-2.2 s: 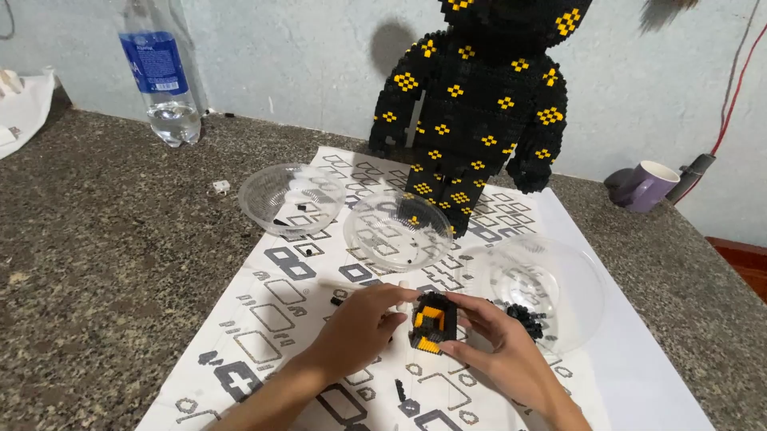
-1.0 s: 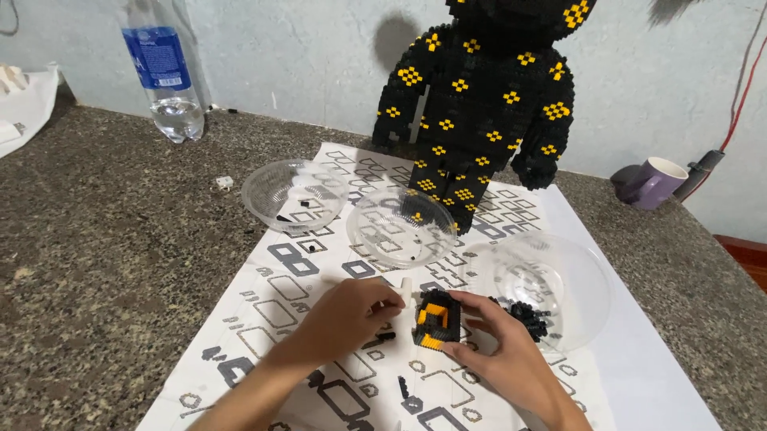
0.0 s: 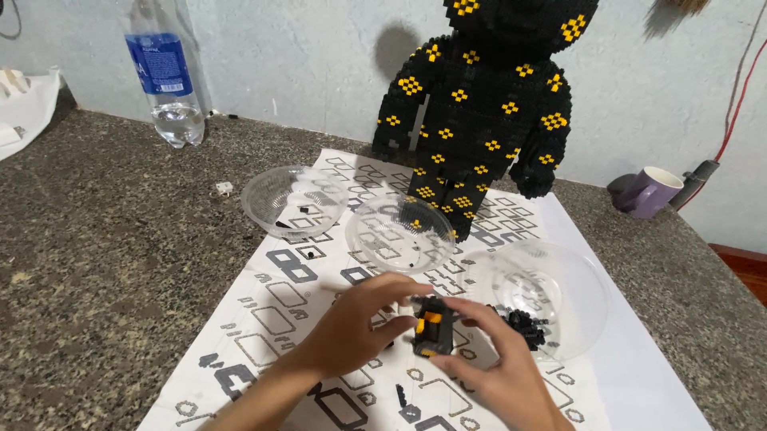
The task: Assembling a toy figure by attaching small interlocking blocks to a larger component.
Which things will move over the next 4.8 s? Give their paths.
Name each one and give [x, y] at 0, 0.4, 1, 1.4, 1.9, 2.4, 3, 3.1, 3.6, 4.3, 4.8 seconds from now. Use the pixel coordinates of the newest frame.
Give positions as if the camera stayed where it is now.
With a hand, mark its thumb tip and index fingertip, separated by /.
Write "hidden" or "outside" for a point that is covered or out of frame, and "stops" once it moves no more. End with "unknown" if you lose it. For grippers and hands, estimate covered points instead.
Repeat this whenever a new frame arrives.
black block frame section: [440, 317] [410, 300] [384, 281] [382, 299] [441, 327] [462, 301] [459, 304] [458, 303] [458, 303] [460, 312] [459, 329]
clear plastic bowl of black blocks: [537, 299] [537, 299] [537, 299] [537, 299] [537, 299] [537, 299] [537, 299] [537, 299] [537, 299] [537, 299] [552, 302]
left hand: [414, 319]/[431, 292] [394, 290]/[398, 284] [370, 273]/[380, 259] [373, 288]/[374, 283] [422, 322]/[426, 305] [334, 307]/[345, 311] [422, 334]/[433, 334] [425, 340]/[431, 336] [415, 340]/[430, 337] [419, 344]/[428, 341] [422, 344]/[424, 341]
right hand: [431, 357]/[442, 300] [429, 365]/[439, 298] [472, 322]/[473, 301] [452, 343]/[445, 315] [436, 362]/[438, 309] [460, 319]/[465, 283] [457, 320]/[458, 288] [457, 321]/[458, 289] [457, 322]/[459, 289] [462, 327]/[460, 298] [467, 330]/[458, 298]

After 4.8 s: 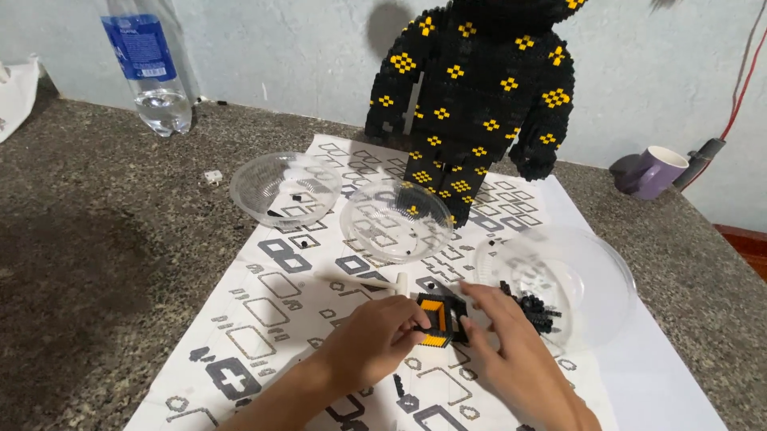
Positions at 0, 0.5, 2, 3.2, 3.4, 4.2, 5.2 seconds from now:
black block frame section: [458, 317] [456, 330] [458, 330] hidden hidden [457, 314] [444, 306]
small white toy hammer: [399, 285] [399, 285] [399, 285] [423, 307] [420, 312] [375, 304] [375, 304]
left hand: [420, 333]/[423, 330] [419, 333]/[420, 331] [415, 330]/[418, 335] [392, 311]/[403, 304] [394, 309]/[402, 310] [382, 291]/[395, 293] [411, 347]/[416, 323]
right hand: [467, 319]/[457, 285] [439, 341]/[433, 299] [433, 342]/[430, 307] [425, 347]/[423, 305] [428, 349]/[423, 305] [449, 349]/[463, 274] [438, 337]/[444, 281]

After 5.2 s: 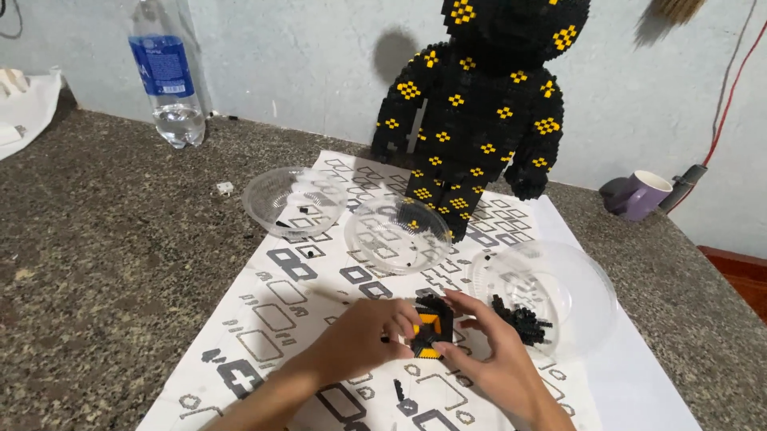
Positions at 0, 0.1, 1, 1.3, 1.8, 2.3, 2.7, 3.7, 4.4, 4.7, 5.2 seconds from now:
small white toy hammer: [377, 312] [377, 312] [377, 312] [377, 312] [377, 312] [377, 312] [379, 285] [435, 282] [437, 287] [446, 285] [456, 303]
left hand: [411, 353]/[416, 331] [398, 340]/[405, 315] [397, 312]/[416, 301] [394, 309]/[416, 303] [332, 343]/[330, 331] [334, 322]/[337, 321] [369, 297]/[360, 311] [412, 295]/[417, 288] [404, 309]/[409, 309] [418, 318]/[425, 306] [444, 344]/[447, 292]

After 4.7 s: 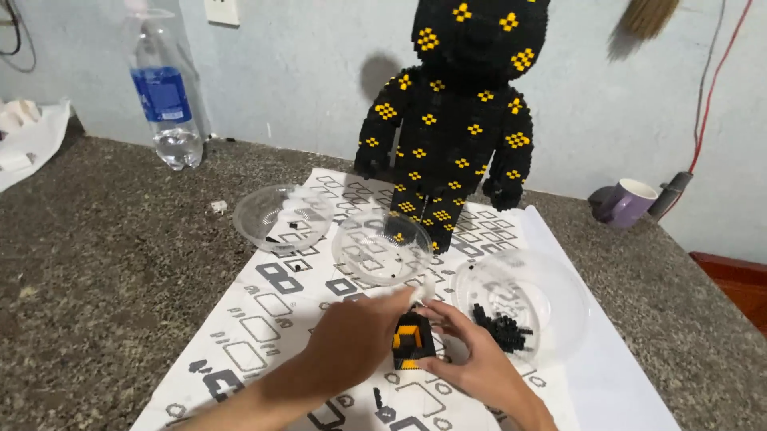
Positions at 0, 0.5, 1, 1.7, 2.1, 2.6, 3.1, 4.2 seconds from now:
black and yellow block assembly: [412, 342] [416, 345] [416, 341] [424, 349] [408, 337] [410, 330] [423, 326] [417, 333]
small white toy hammer: [421, 295] [431, 311] [415, 267] [404, 284] [415, 307] [389, 291] [377, 317] hidden
left hand: [394, 327]/[400, 315] [418, 352]/[423, 301] [379, 294]/[409, 272] [378, 307]/[397, 295] [397, 318]/[412, 304] [368, 290]/[388, 288] [364, 319]/[365, 313] [404, 362]/[403, 326]
right hand: [419, 359]/[422, 300] [414, 359]/[427, 290] [434, 355]/[434, 288] [450, 352]/[436, 294] [398, 356]/[427, 297] [414, 347]/[430, 297] [436, 335]/[439, 291] [427, 339]/[432, 295]

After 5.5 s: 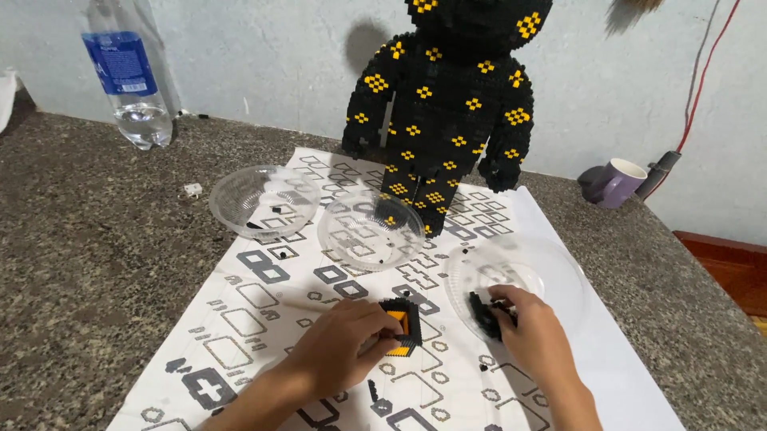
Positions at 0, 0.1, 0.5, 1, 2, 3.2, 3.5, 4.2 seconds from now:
left hand: [396, 343]/[397, 334] [394, 343]/[396, 336] [394, 342]/[395, 335] [397, 344]/[397, 337] [414, 340]/[416, 312] [396, 339]/[401, 334] stops
right hand: [502, 315]/[491, 292] [503, 315]/[490, 295] [498, 313]/[483, 292] [492, 313]/[480, 291] [437, 328]/[437, 291] [406, 349]/[414, 308] stops

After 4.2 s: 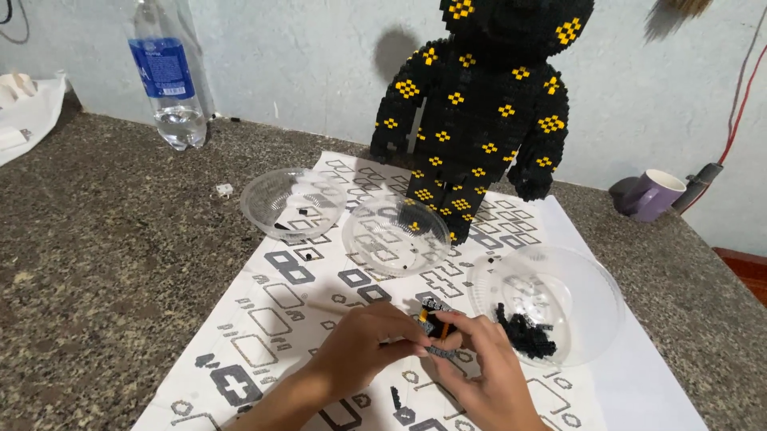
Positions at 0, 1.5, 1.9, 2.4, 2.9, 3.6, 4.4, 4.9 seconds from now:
black and yellow block assembly: [437, 328] [432, 332] [427, 332] [430, 334] [424, 337] stops
small white toy hammer: hidden hidden hidden hidden [394, 320] [420, 330] [416, 316] [414, 331]
left hand: [424, 347]/[429, 344] [417, 340]/[425, 339] [416, 343]/[423, 337] [418, 343]/[426, 333] [363, 319]/[372, 311] [389, 345]/[410, 331] [380, 353]/[409, 307] [385, 350]/[406, 321]
right hand: [434, 357]/[438, 317] [430, 349]/[452, 299] [425, 353]/[440, 302] [425, 354]/[440, 301] [419, 358]/[424, 310] [419, 353]/[428, 304] [419, 357]/[426, 306] [417, 357]/[420, 318]

